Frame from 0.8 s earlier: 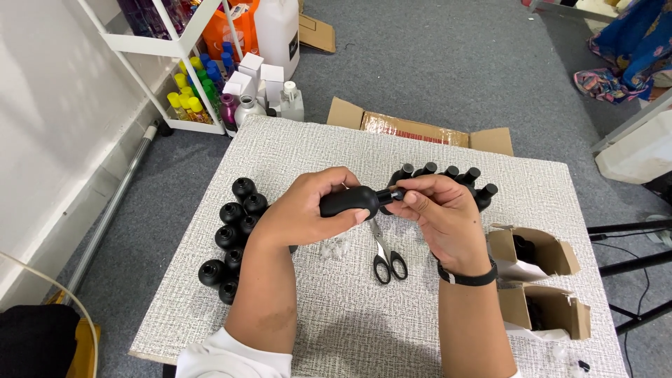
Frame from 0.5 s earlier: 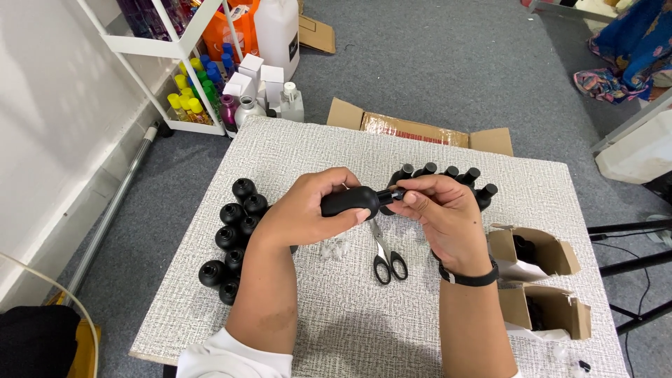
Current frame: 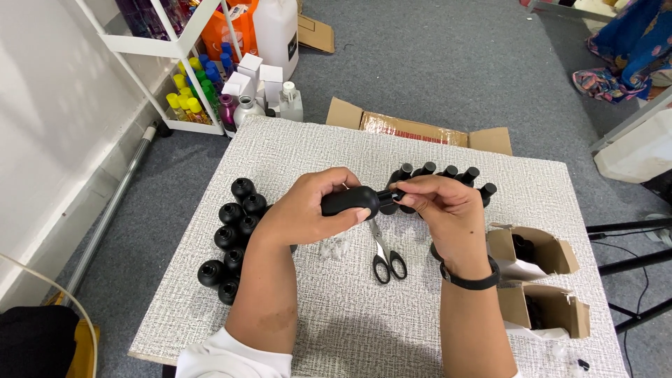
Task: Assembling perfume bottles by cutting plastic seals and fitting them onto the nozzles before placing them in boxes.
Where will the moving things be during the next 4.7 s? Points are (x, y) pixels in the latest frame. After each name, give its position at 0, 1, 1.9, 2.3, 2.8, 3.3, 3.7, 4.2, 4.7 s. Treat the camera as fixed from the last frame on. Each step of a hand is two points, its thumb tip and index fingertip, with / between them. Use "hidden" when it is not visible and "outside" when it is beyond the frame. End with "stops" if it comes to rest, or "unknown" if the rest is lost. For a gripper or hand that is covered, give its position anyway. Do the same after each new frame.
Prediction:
black perfume bottle: (355, 202) (355, 198) (354, 209) (354, 213) (357, 216) (375, 195) (383, 195) (384, 195) (389, 201)
left hand: (362, 212)/(363, 198) (363, 213)/(365, 193) (362, 219)/(368, 202) (362, 222)/(365, 211) (366, 227)/(370, 213) (375, 205)/(380, 182) (380, 186)/(387, 173) (379, 174)/(390, 176) (388, 194)/(383, 195)
right hand: (401, 197)/(402, 185) (401, 196)/(403, 186) (401, 201)/(398, 195) (391, 207)/(391, 204) (393, 210)/(393, 207) (382, 212)/(390, 169) (385, 197)/(387, 167) (380, 219)/(387, 164) (372, 219)/(385, 188)

